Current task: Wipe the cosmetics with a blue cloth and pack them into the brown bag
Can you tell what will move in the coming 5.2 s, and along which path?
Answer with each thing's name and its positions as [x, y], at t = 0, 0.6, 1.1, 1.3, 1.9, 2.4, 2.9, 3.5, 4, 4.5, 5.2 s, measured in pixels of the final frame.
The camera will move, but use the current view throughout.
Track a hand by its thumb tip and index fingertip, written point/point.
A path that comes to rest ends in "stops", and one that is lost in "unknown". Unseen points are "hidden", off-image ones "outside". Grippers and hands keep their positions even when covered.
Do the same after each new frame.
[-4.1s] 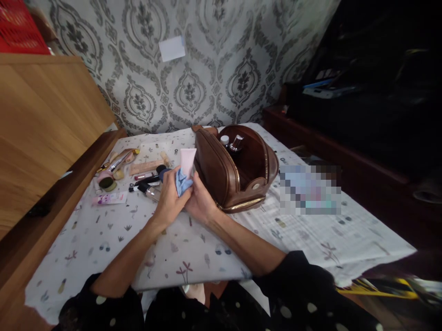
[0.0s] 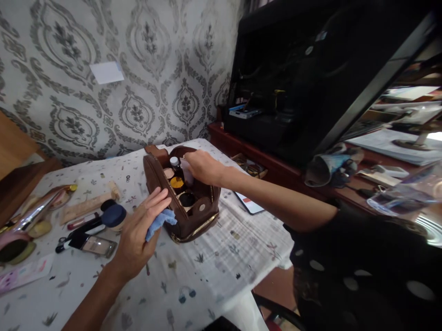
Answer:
blue cloth: [161, 222] [195, 203] [133, 226] [132, 233] [127, 242] [125, 241] [128, 244] [129, 248] [125, 241] [43, 251] [81, 240]
left hand: [161, 219]/[174, 198] [187, 200]/[200, 194] [138, 222]/[147, 213] [138, 228]/[147, 219] [133, 238]/[142, 228] [131, 238]/[138, 229] [135, 238]/[140, 231] [136, 240]/[141, 233] [129, 237]/[133, 234] [25, 240]/[36, 229] [83, 232]/[88, 229]

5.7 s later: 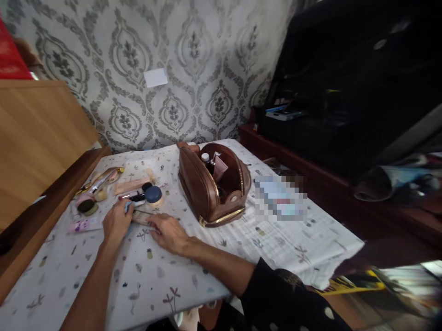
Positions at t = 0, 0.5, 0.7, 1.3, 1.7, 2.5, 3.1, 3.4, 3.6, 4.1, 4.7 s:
blue cloth: [128, 209] [126, 207] [122, 212] [104, 210] [117, 193] [117, 182] [102, 196] [103, 191] [107, 189] [111, 187] [108, 205]
round pink compact: hidden hidden hidden hidden hidden hidden [115, 173] [116, 175] [117, 176] [118, 180] [120, 188]
foundation bottle with black cap: [141, 217] [140, 216] [139, 216] [137, 216] [137, 216] [139, 215] [142, 212] [140, 213] [139, 213] [140, 213] [123, 193]
left hand: [130, 204]/[131, 204] [129, 202]/[130, 202] [125, 202]/[126, 202] [96, 197]/[92, 186] [123, 189]/[121, 186] [116, 182]/[121, 172] [113, 181]/[115, 181] [112, 171]/[109, 171] [117, 171]/[111, 174] [121, 174]/[113, 171] [115, 181]/[112, 178]
right hand: [150, 232]/[144, 223] [149, 233]/[144, 222] [149, 232]/[145, 222] [152, 231]/[144, 224] [153, 229]/[144, 224] [149, 231]/[143, 224] [152, 228]/[145, 223] [151, 227]/[143, 222] [151, 228]/[145, 225] [150, 227]/[144, 221] [147, 234]/[135, 222]

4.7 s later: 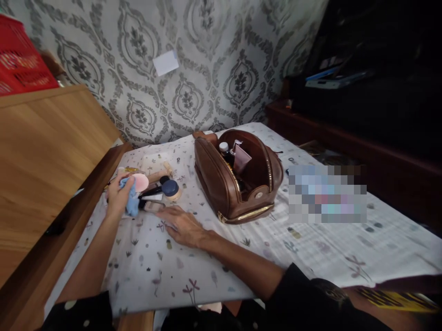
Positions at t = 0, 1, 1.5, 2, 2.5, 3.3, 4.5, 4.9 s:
blue cloth: [130, 199] [156, 216] [152, 198] [148, 185] [160, 205] [137, 194] [167, 213] [168, 208]
round pink compact: [139, 183] [173, 199] [175, 198] [175, 197] [183, 190] [176, 196] [171, 199] [171, 198]
powder jar with navy lid: [171, 190] [171, 190] [171, 190] [171, 190] [174, 179] [171, 174] stops
black makeup brush: [153, 190] [153, 190] [158, 181] [161, 165] [154, 173] stops
left hand: [134, 177]/[132, 174] [159, 197]/[164, 192] [158, 189]/[161, 186] [157, 167]/[157, 164] [172, 195]/[175, 175] [136, 180]/[140, 177] [164, 191]/[174, 186] [176, 204]/[164, 184]
right hand: [166, 228]/[154, 215] [174, 200]/[177, 200] [176, 199]/[178, 199] [176, 199]/[180, 201] [184, 190]/[184, 191] [176, 196]/[183, 200] [176, 208]/[173, 198] [177, 209]/[175, 202]

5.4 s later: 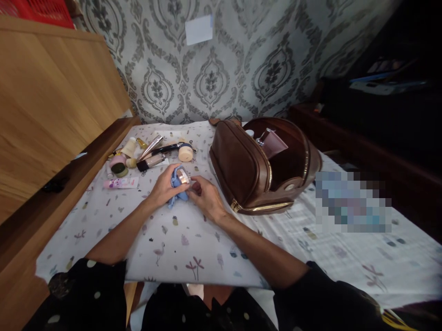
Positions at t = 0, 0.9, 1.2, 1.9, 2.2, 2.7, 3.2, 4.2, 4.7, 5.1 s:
blue cloth: [178, 188] [178, 195] [180, 196] [177, 194] [178, 190] [181, 191] [185, 181] [181, 191] stops
round pink compact: [183, 177] [190, 185] [190, 184] [190, 183] [190, 184] [190, 184] [193, 187] [190, 186] [191, 188] [190, 184]
left hand: [189, 185]/[182, 166] [190, 181]/[189, 169] [181, 173]/[189, 172] [177, 172]/[183, 172] [179, 173]/[185, 172] [180, 174]/[187, 172] [189, 185]/[198, 183] [184, 179]/[193, 175] [186, 180]/[195, 178] [182, 177]/[189, 174]
right hand: [188, 192]/[187, 180] [189, 195]/[187, 169] [188, 190]/[186, 177] [190, 191]/[188, 186] [190, 192]/[188, 184] [191, 193]/[190, 188] [190, 191]/[190, 188] [189, 189]/[189, 184] [188, 191]/[190, 189] [188, 187]/[192, 186]

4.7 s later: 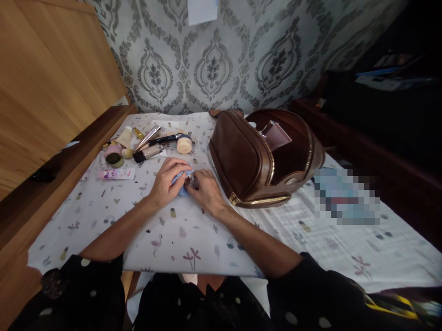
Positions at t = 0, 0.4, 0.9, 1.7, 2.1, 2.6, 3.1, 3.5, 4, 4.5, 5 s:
blue cloth: [180, 182] [179, 181] [179, 181] [179, 180] [182, 175] [178, 173] [174, 178] [174, 180] [179, 178] [192, 172] [184, 181]
round pink compact: [189, 180] [189, 176] [188, 178] [189, 175] [190, 178] [182, 171] [181, 171] [186, 172] [191, 173] [198, 169] [199, 166]
left hand: [185, 172]/[194, 170] [180, 169]/[189, 165] [183, 170]/[190, 167] [181, 168]/[190, 162] [185, 173]/[193, 166] [184, 177]/[184, 154] [184, 181]/[182, 155] [181, 182]/[188, 161] [180, 175]/[194, 163] [186, 176]/[201, 165] [184, 174]/[196, 160]
right hand: [187, 183]/[188, 182] [187, 179]/[190, 178] [186, 183]/[188, 179] [186, 183]/[188, 179] [183, 182]/[187, 173] [192, 184]/[187, 168] [183, 177]/[188, 161] [183, 177]/[189, 163] [185, 173]/[197, 165] [204, 156]/[197, 163] [207, 159]/[195, 165]

